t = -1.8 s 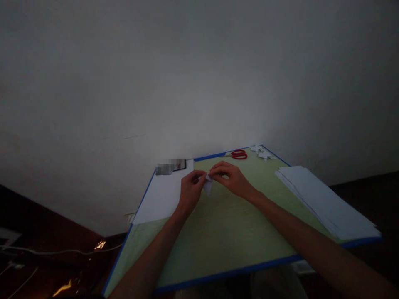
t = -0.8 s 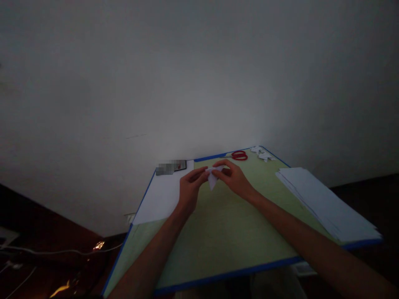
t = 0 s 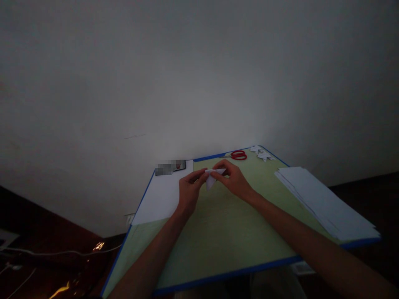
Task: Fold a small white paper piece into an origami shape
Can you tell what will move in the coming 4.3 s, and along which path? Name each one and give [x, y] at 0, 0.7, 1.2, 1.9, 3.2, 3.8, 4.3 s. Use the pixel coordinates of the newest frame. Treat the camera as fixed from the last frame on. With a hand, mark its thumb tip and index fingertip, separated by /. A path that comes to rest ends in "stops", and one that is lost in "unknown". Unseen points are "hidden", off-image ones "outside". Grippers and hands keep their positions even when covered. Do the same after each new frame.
left hand: [209, 174]/[207, 169] [207, 173]/[206, 170] [207, 172]/[206, 170] [206, 172]/[205, 170] [207, 173]/[206, 171] [209, 174]/[205, 167] [210, 177]/[209, 177]

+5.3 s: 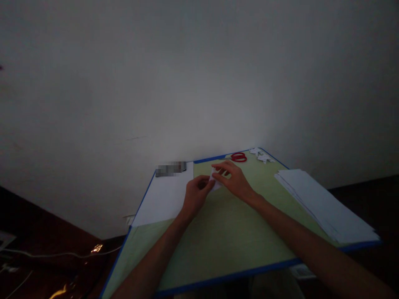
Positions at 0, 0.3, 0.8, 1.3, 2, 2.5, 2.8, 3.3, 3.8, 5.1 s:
left hand: [216, 181]/[215, 181] [215, 181]/[214, 181] [216, 182]/[215, 181] [215, 181]/[214, 181] [218, 185]/[217, 185] [215, 182]/[213, 183] [213, 181]/[212, 182] [214, 180]/[212, 182] [212, 178]/[211, 176] [211, 176]/[206, 168]
right hand: [214, 173]/[211, 167] [214, 175]/[210, 167] [214, 173]/[214, 169] [213, 175]/[213, 170] [214, 171]/[221, 179] [214, 175]/[211, 169] [213, 176]/[209, 168] [214, 176]/[211, 171] [215, 175]/[212, 174] [215, 172]/[213, 167]

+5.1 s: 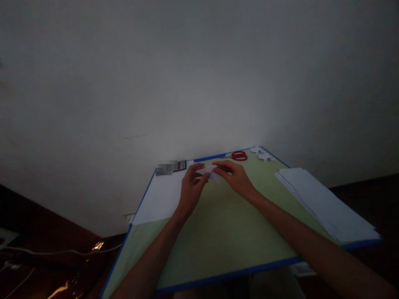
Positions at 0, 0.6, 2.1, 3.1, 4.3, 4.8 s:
left hand: [210, 174]/[205, 166] [209, 175]/[207, 176] [208, 174]/[207, 175] [207, 175]/[206, 177] [211, 174]/[211, 175] [206, 170]/[206, 173]
right hand: [214, 170]/[212, 165] [211, 173]/[211, 171] [210, 174]/[210, 172] [210, 174]/[210, 173] [211, 174]/[212, 173] [210, 178]/[206, 170]

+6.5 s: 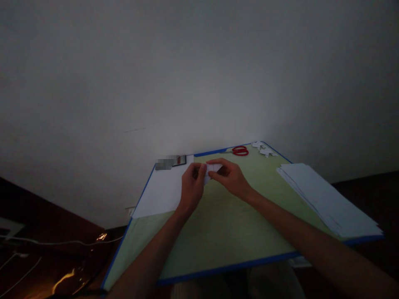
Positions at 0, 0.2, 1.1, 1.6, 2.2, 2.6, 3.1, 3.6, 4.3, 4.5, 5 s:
left hand: [206, 165]/[206, 170] [205, 166]/[205, 171] [204, 166]/[202, 171] [209, 168]/[208, 172] [209, 168]/[209, 170] [213, 174]/[209, 179] [216, 174]/[215, 178] [217, 176]/[216, 181] [217, 175]/[218, 184] [216, 175]/[217, 185] [213, 174]/[213, 186]
right hand: [209, 174]/[207, 165] [208, 174]/[206, 165] [208, 173]/[208, 165] [210, 170]/[212, 174] [212, 165]/[215, 168] [211, 168]/[212, 168] [214, 165]/[215, 167] [213, 165]/[215, 167] [213, 164]/[214, 166] [212, 165]/[213, 168] [211, 167]/[212, 169]

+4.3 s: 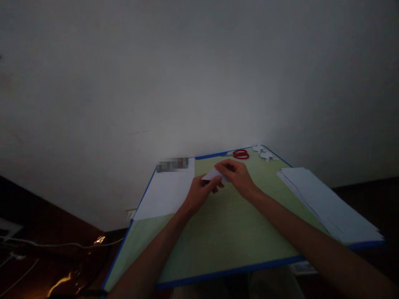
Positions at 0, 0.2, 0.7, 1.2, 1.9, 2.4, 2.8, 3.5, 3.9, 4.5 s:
left hand: [220, 177]/[221, 186] [219, 177]/[220, 187] [216, 176]/[216, 188] [217, 175]/[217, 190] [212, 174]/[210, 181] [209, 169]/[209, 174] [212, 171]/[210, 171] [215, 175]/[214, 175] stops

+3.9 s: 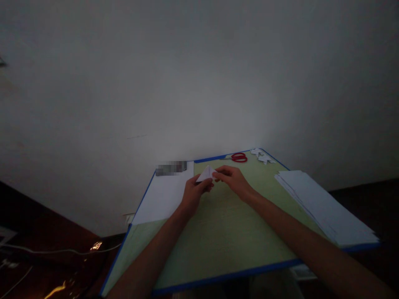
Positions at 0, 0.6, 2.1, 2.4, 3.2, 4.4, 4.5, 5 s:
small folded white paper: [207, 174] [209, 174] [212, 175] [213, 175] [212, 185] [211, 171] stops
left hand: [213, 179]/[212, 179] [213, 180]/[212, 180] [210, 176]/[211, 181] [212, 176]/[212, 181] [210, 177]/[209, 180] [210, 177]/[208, 182] [210, 177]/[208, 183] [207, 173]/[208, 183]
right hand: [212, 174]/[213, 174] [215, 172]/[217, 175] [212, 176]/[213, 177] [212, 174]/[214, 177] [210, 182]/[213, 184] [214, 172]/[216, 175] [214, 172]/[216, 175] [212, 173]/[216, 179]

